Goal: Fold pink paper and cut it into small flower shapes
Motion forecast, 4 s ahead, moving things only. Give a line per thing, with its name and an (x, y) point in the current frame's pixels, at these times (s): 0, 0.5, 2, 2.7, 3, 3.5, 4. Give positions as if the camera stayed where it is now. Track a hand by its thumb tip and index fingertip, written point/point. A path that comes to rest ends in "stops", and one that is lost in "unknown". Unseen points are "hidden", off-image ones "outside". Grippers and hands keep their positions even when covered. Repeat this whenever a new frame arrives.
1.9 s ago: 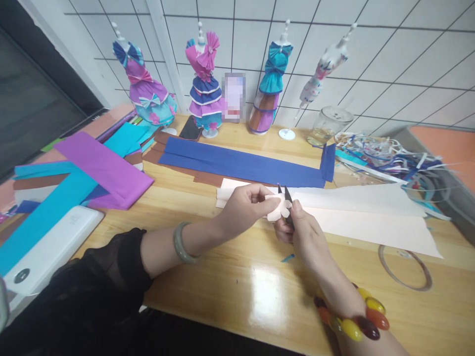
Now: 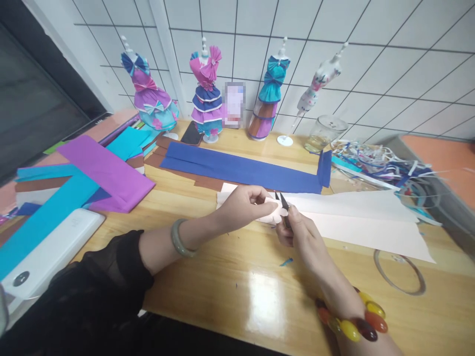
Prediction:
small folded pink paper flower piece: (276, 213) (275, 209) (273, 212) (272, 208) (270, 208) (268, 209) (266, 210)
right hand: (289, 206)/(290, 235) (288, 206)/(285, 233) (285, 207)/(282, 230) (286, 205)/(282, 229) (285, 207)/(284, 234) (284, 207)/(280, 232) (282, 207)/(277, 232)

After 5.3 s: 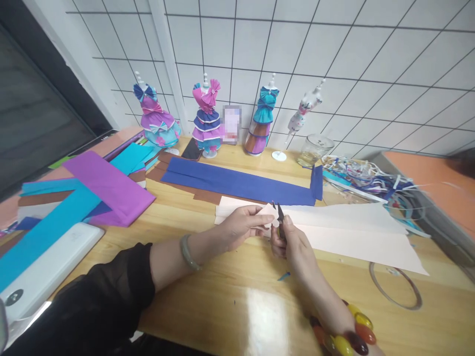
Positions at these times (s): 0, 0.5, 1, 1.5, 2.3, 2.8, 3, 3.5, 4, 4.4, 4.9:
left hand: (276, 219)/(277, 219) (275, 218)/(274, 219) (276, 220)/(272, 222) (276, 220)/(272, 222) (275, 220)/(270, 223) (273, 221)/(268, 222) (272, 222)/(267, 224) (271, 223)/(268, 224) (271, 225)/(269, 223) (271, 225)/(268, 223) (275, 218)/(273, 219)

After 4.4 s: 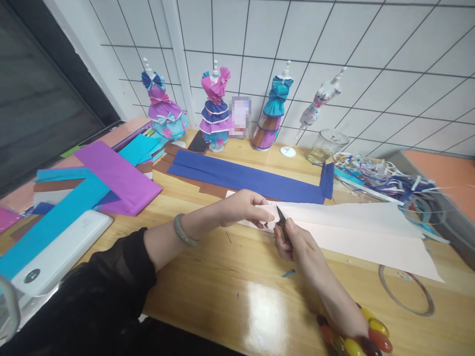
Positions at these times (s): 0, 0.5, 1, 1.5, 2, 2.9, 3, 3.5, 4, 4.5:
small folded pink paper flower piece: (272, 215) (276, 207) (275, 207) (273, 207) (273, 207) (272, 207) (272, 207) (271, 207) (275, 203) (275, 205)

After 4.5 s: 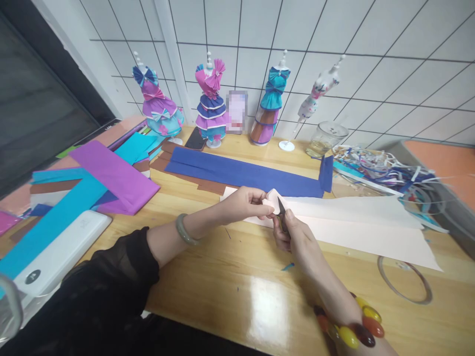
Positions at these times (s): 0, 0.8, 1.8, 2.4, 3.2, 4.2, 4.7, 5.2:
left hand: (276, 212)/(276, 212) (274, 214)/(273, 213) (277, 210)/(274, 214) (274, 213)/(271, 216) (274, 214)/(272, 217) (274, 206)/(270, 214) (273, 204)/(271, 214) (269, 194)/(268, 206)

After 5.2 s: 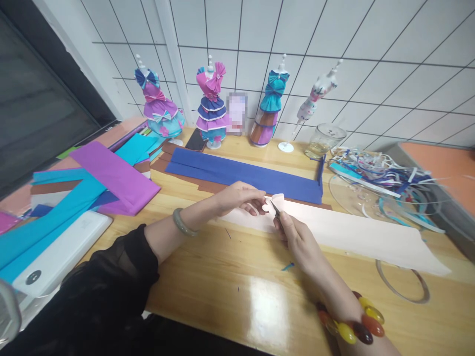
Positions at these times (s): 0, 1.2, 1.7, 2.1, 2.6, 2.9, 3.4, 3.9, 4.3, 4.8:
left hand: (269, 195)/(268, 206) (270, 202)/(269, 208) (272, 205)/(267, 209) (271, 204)/(268, 207) (274, 214)/(268, 216) (274, 212)/(270, 214) (276, 213)/(270, 216) (274, 210)/(268, 216) (275, 211)/(265, 219) (279, 211)/(272, 214)

